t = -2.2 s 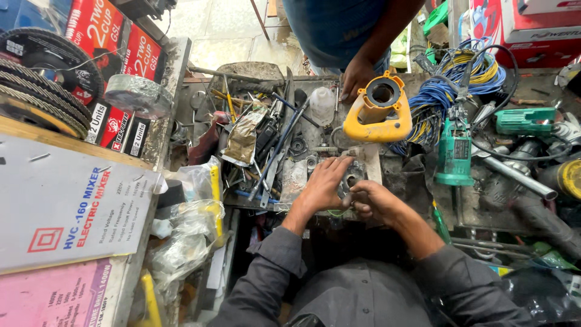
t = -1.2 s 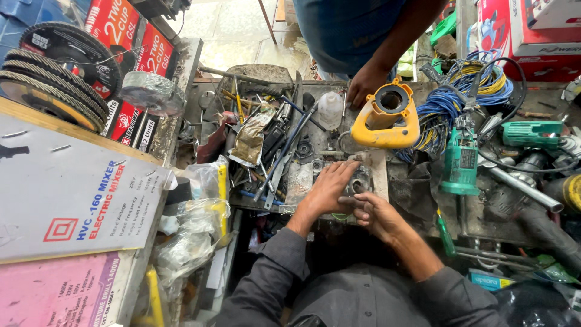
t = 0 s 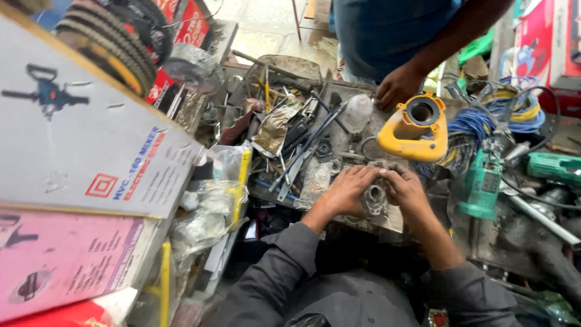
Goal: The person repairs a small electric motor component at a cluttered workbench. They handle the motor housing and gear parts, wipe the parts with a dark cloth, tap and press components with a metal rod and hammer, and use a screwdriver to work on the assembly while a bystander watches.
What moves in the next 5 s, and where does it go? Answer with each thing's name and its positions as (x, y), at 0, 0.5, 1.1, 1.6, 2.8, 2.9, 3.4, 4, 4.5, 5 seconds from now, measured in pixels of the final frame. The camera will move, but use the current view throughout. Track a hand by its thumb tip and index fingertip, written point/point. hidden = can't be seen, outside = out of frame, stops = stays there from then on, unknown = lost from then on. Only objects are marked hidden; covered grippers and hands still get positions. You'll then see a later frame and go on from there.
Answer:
right hand: (386, 171)/(383, 172) (384, 208)/(380, 194) (374, 208)/(373, 196) (376, 206)/(369, 203) (383, 192)/(373, 196) (384, 194)/(373, 196) (382, 200)/(371, 199) (380, 205)/(369, 206) (390, 205)/(379, 202) (409, 186)/(395, 187)

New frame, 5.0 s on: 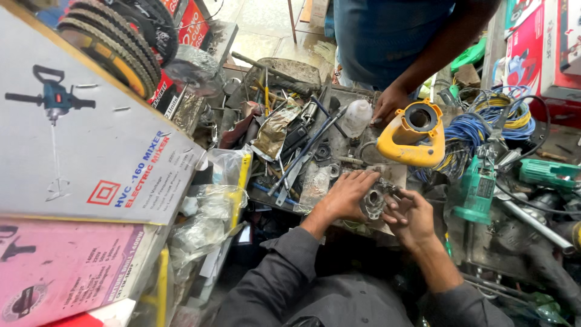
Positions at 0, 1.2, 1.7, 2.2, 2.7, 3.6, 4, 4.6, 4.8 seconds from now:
left hand: (366, 221)/(377, 173) (378, 218)/(386, 175) (372, 216)/(380, 180) (371, 216)/(384, 176) (364, 218)/(376, 171) (361, 217)/(372, 172) (358, 217)/(373, 172) (368, 214)/(373, 170) (364, 211)/(374, 171)
right hand: (405, 190)/(391, 192) (335, 160)/(335, 152) (344, 163)/(338, 158) (357, 152)/(354, 147) (380, 210)/(376, 196) (371, 205)/(365, 206) (380, 199)/(374, 204) (378, 209)/(365, 203) (379, 211)/(364, 203)

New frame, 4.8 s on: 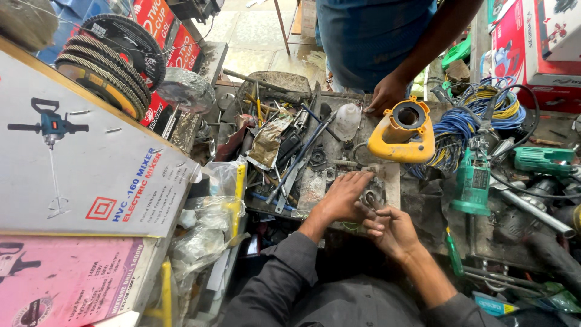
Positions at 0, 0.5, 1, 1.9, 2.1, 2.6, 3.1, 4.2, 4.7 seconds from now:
round metal gear housing: (369, 198) (374, 200) (383, 198) (393, 198) (391, 199) (381, 198) (373, 200) stops
left hand: (365, 213)/(372, 171) (369, 221)/(374, 171) (375, 218)/(379, 181) (383, 215)/(389, 187) (383, 216)/(388, 187) (374, 222)/(383, 170) (364, 220)/(374, 171) (367, 221)/(375, 171) (371, 220)/(376, 171)
right hand: (381, 211)/(365, 205) (390, 197)/(376, 179) (340, 171)/(326, 163) (337, 169)/(328, 162) (334, 167)/(329, 157) (405, 179)/(399, 167) (381, 216)/(375, 198) (377, 214)/(373, 204) (375, 210)/(371, 210)

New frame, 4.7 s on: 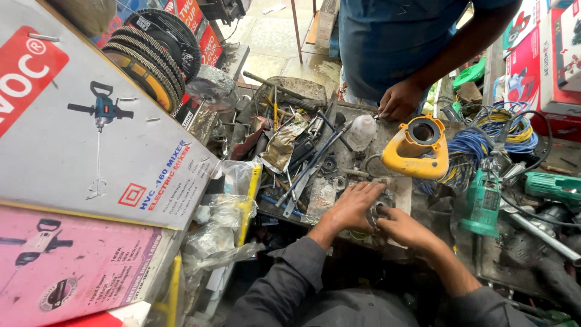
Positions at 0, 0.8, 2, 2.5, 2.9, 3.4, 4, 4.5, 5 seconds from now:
dark cloth rag: (439, 213) (439, 213) (439, 213) (439, 213) (433, 235) (406, 208) (398, 206) stops
right hand: (380, 223)/(375, 222) (381, 214)/(381, 225) (399, 192)/(385, 178) (437, 249)/(437, 239) (448, 222)/(437, 226) (389, 229)/(385, 214) (384, 217)/(383, 207) (379, 229)/(378, 213) (376, 229)/(369, 210)

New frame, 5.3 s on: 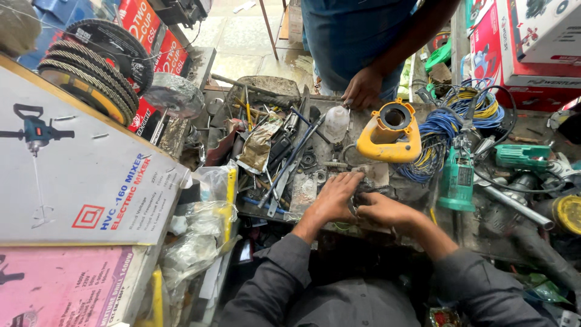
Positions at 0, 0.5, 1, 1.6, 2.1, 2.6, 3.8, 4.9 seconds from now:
dark cloth rag: (379, 191) (379, 194) (379, 196) (380, 196) (415, 205) stops
green-handled screwdriver with yellow shaft: (434, 218) (434, 218) (434, 218) (434, 218) (434, 218) hidden (501, 287) (509, 220)
right hand: (358, 212)/(353, 207) (369, 203)/(362, 200) (368, 193)/(372, 202) (375, 196)/(380, 204) (444, 188)/(441, 190) (426, 207)/(434, 202) (475, 270)/(456, 263) (463, 224)/(454, 223)

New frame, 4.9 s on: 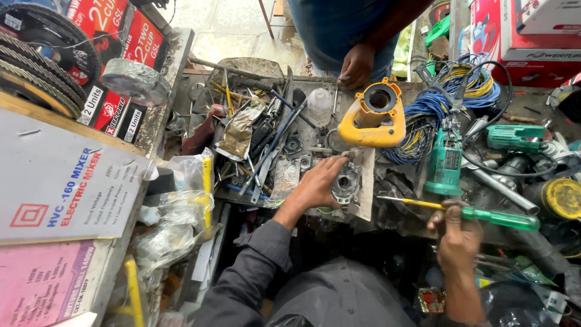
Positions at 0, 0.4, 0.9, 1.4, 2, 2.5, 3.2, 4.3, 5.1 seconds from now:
green-handled screwdriver with yellow shaft: (468, 213) (405, 211) (378, 218) (386, 214) (394, 216) (402, 202) (393, 174) (335, 182) (435, 198)
left hand: (336, 208)/(344, 158) (335, 206)/(346, 158) (336, 206)/(346, 157) (336, 207)/(346, 157) (335, 207)/(346, 158) (335, 208)/(345, 158) (345, 204)/(350, 155) (359, 205)/(363, 158) (344, 204)/(352, 156)
right hand: (451, 208)/(443, 206) (387, 205)/(387, 198) (363, 208)/(369, 202) (369, 205)/(370, 199) (380, 206)/(380, 202) (385, 194)/(383, 192) (376, 169)/(374, 164) (327, 182)/(324, 172) (412, 190)/(417, 188)

